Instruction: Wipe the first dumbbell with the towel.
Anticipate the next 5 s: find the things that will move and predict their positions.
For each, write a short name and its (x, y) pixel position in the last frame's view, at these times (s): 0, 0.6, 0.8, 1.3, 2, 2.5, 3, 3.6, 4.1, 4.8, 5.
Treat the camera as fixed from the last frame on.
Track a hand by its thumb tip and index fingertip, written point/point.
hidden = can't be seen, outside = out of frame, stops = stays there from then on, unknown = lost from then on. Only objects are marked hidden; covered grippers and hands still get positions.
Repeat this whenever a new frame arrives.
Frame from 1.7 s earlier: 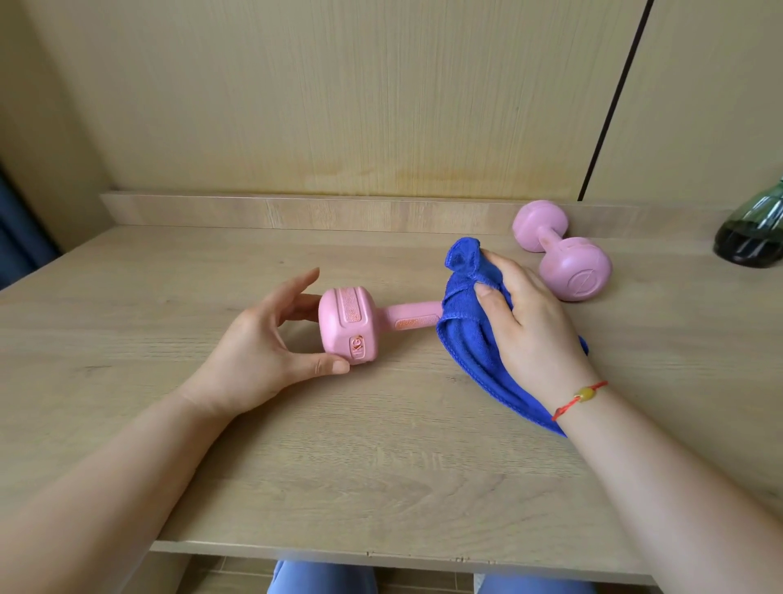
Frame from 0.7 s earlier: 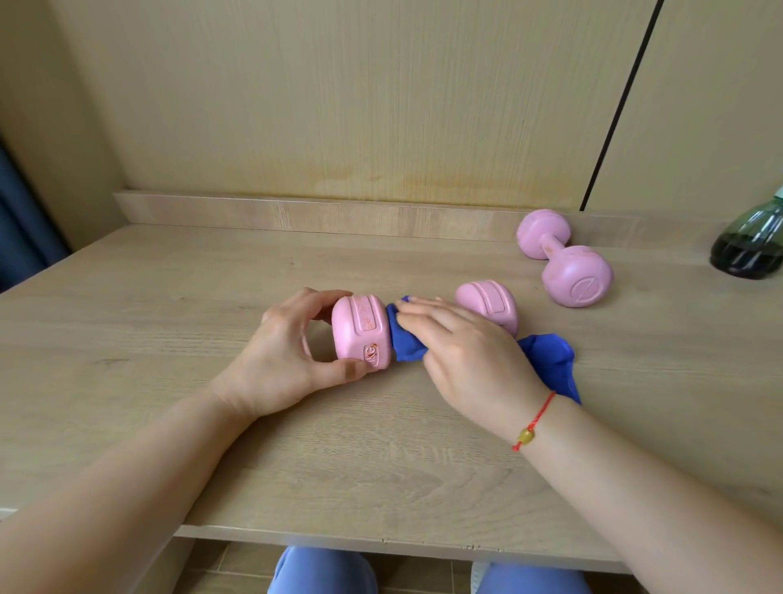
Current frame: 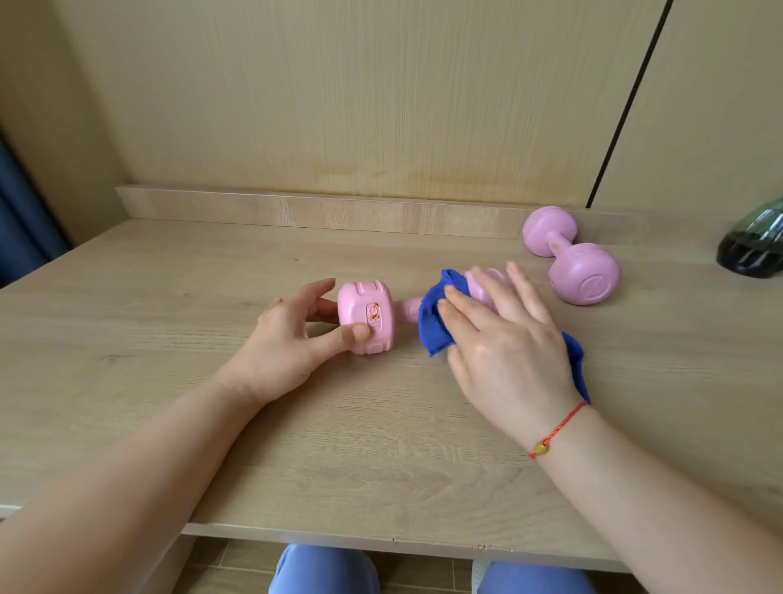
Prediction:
blue towel: (477, 331) (480, 330) (482, 329) (482, 329) (480, 330) (484, 337) (480, 331) (474, 334) (480, 344) (489, 340) (505, 355)
left hand: (367, 326)/(336, 279) (368, 317)/(363, 302) (367, 318)/(363, 304) (369, 320)/(364, 305) (366, 319)/(362, 304) (372, 325)/(367, 304) (370, 329)/(364, 307) (377, 326)/(351, 287) (365, 330)/(356, 321) (369, 324)/(366, 311) (374, 324)/(373, 308)
right hand: (467, 331)/(456, 302) (468, 330)/(460, 298) (473, 334)/(456, 298) (476, 330)/(462, 299) (468, 337)/(458, 302) (442, 333)/(418, 291) (469, 319)/(459, 297) (478, 319)/(459, 292) (485, 320)/(463, 310) (469, 330)/(442, 300) (434, 340)/(408, 306)

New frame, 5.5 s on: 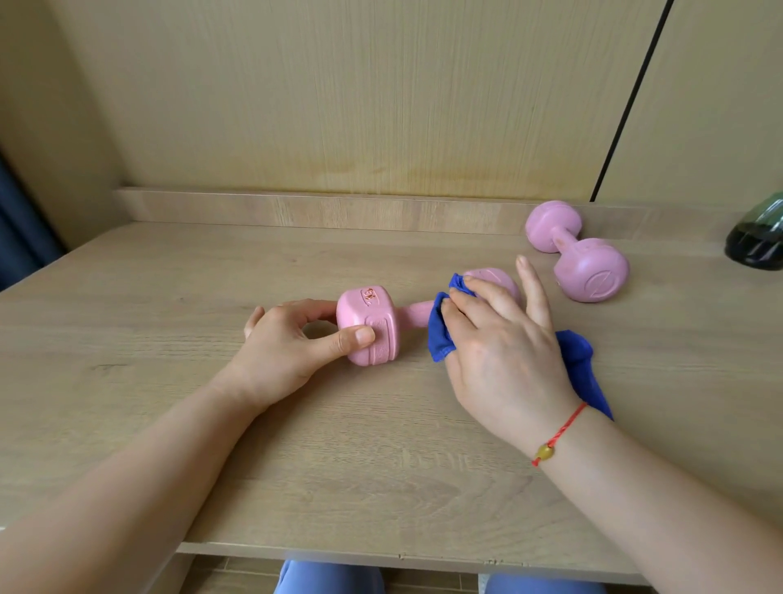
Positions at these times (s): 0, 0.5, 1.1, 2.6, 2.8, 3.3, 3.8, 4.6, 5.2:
pink dumbbell: (418, 315) (416, 315) (416, 319) (427, 318) (434, 317) (430, 315) (427, 319) (427, 318) (434, 318)
blue towel: (495, 342) (488, 339) (502, 353) (460, 365) (457, 372) (465, 355) (480, 354) (468, 370) (470, 380)
right hand: (464, 338)/(458, 311) (465, 316)/(453, 291) (480, 307)/(468, 307) (436, 336)/(392, 283) (469, 367)/(404, 325) (432, 369)/(412, 319) (452, 317)/(434, 317) (475, 332)/(467, 329) (457, 328)/(415, 306)

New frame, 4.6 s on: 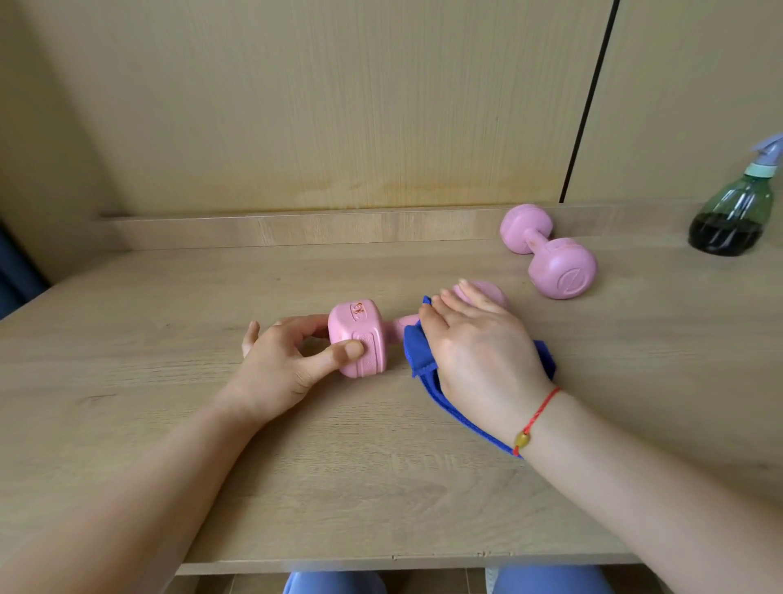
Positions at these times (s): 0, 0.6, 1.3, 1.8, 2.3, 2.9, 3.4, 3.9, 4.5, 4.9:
pink dumbbell: (407, 326) (413, 325) (408, 326) (397, 328) (404, 325) (414, 322) (418, 323) (417, 326) (428, 327) (447, 321)
blue towel: (450, 374) (453, 383) (461, 383) (456, 383) (433, 388) (461, 363) (474, 369) (482, 375) (498, 372) (535, 367)
left hand: (357, 339)/(356, 330) (366, 340)/(360, 322) (357, 342)/(353, 338) (363, 346)/(359, 323) (361, 347)/(359, 321) (361, 340)/(358, 330) (361, 335)/(363, 331) (362, 343)/(355, 339) (425, 389)/(356, 365) (443, 378)/(393, 374)
right hand: (454, 336)/(448, 334) (437, 333)/(396, 315) (414, 355)/(423, 340) (436, 312)/(410, 301) (393, 311)/(366, 300) (426, 402)/(399, 342) (406, 372)/(400, 363) (419, 376)/(406, 369) (464, 356)/(463, 365) (493, 337)/(468, 350)

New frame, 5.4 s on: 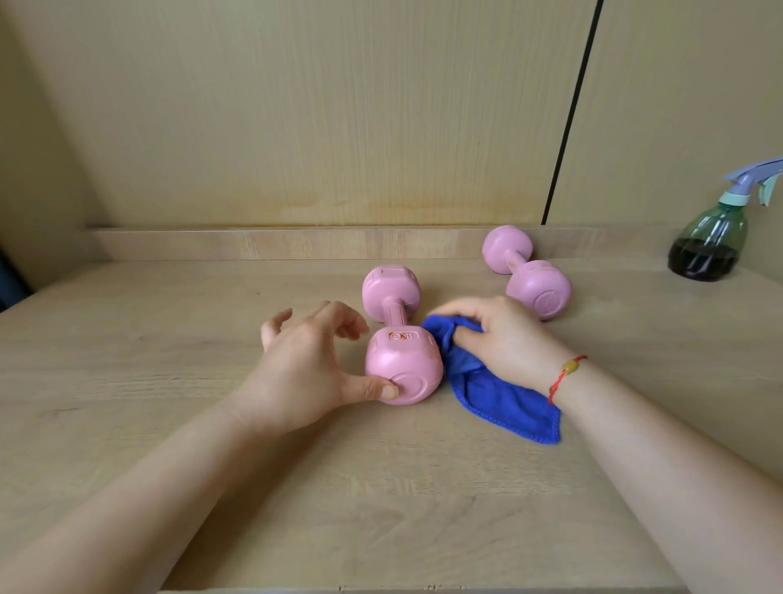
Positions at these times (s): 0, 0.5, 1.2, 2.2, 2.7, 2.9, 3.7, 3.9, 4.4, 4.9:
pink dumbbell: (399, 329) (396, 329) (391, 326) stops
blue towel: (491, 385) (449, 386) (449, 379) (452, 366) (458, 362) (454, 366) (462, 363) (462, 367) stops
left hand: (401, 393)/(365, 335) (403, 383)/(393, 331) (402, 379)/(392, 334) (401, 381)/(391, 337) (403, 380)/(394, 336) (402, 380)/(395, 336) (402, 375)/(394, 334) stops
right hand: (459, 332)/(425, 318) (436, 360)/(424, 339) (428, 349)/(422, 342) (401, 349)/(397, 330) (395, 348)/(382, 323) (414, 348)/(403, 338) (402, 339)/(384, 325) (416, 351)/(400, 338) (397, 354)/(384, 333) (394, 354)/(387, 330)

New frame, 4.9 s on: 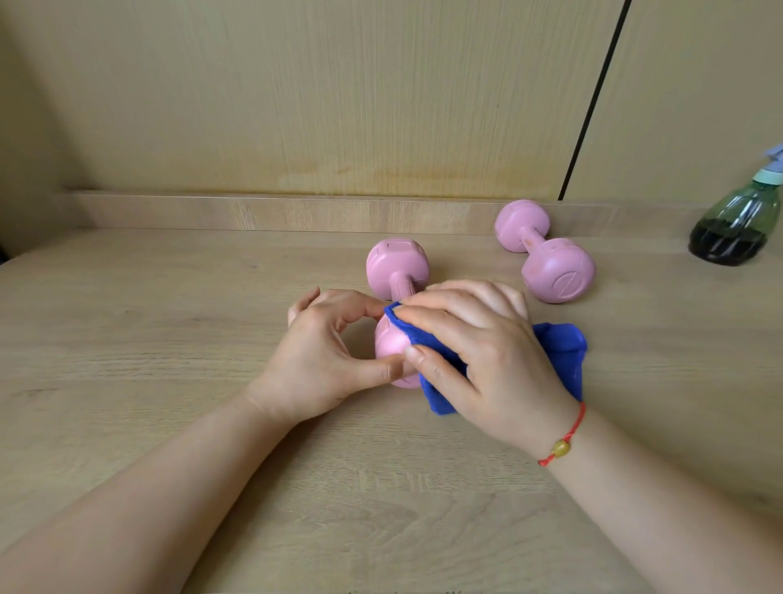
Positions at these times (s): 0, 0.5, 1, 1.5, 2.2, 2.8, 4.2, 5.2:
blue towel: (489, 359) (489, 359) (487, 360) (489, 356) (485, 361) (503, 363) (486, 349) (455, 377)
left hand: (418, 360)/(410, 315) (419, 363)/(408, 316) (422, 363)/(413, 318) (422, 365)/(413, 317) (422, 365)/(413, 315) (397, 374)/(381, 330) (408, 372)/(394, 339) (413, 383)/(407, 333)
right hand: (409, 339)/(401, 311) (417, 341)/(409, 312) (431, 331)/(421, 314) (428, 324)/(427, 316) (437, 334)/(431, 303) (458, 341)/(438, 322) (390, 351)/(371, 325) (437, 327)/(414, 332)

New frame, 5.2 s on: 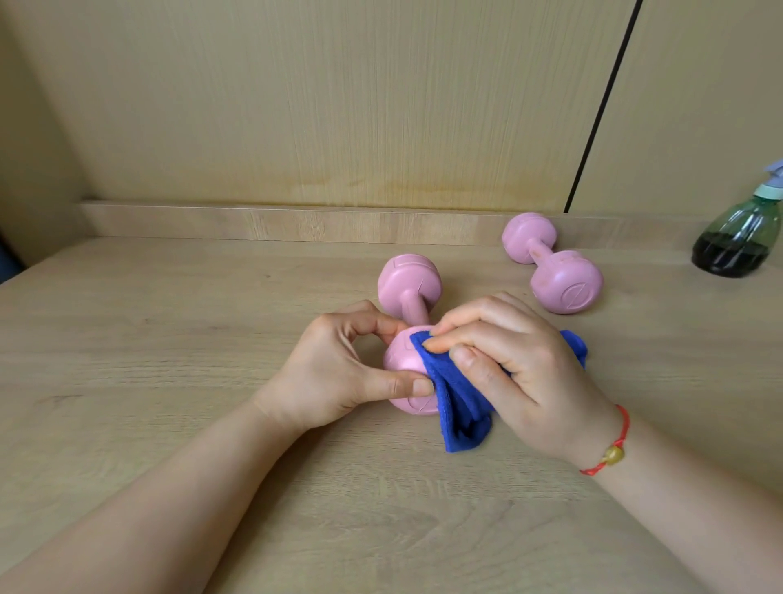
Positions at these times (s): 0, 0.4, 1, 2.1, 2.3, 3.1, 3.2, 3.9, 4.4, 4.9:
pink dumbbell: (415, 323) (409, 317) (408, 316) (405, 327) (401, 330) (398, 325) (398, 321) (396, 325) (393, 327) (401, 335)
blue towel: (473, 386) (495, 382) (507, 386) (504, 378) (516, 379) (503, 371) (497, 373) (474, 387) stops
left hand: (433, 391)/(426, 342) (428, 392)/(412, 353) (419, 389)/(398, 354) (401, 404)/(383, 355) (400, 406)/(380, 355) (404, 407)/(385, 356) (409, 406)/(386, 355) (394, 408)/(376, 354) (382, 414)/(372, 360) (403, 439)/(395, 364)
right hand: (456, 337)/(432, 341) (409, 348)/(393, 352) (405, 353)/(380, 334) (465, 367)/(441, 337) (466, 387)/(443, 352) (433, 383)/(390, 366) (410, 376)/(379, 354) (430, 384)/(424, 320) (426, 401)/(429, 343) (438, 389)/(438, 335)

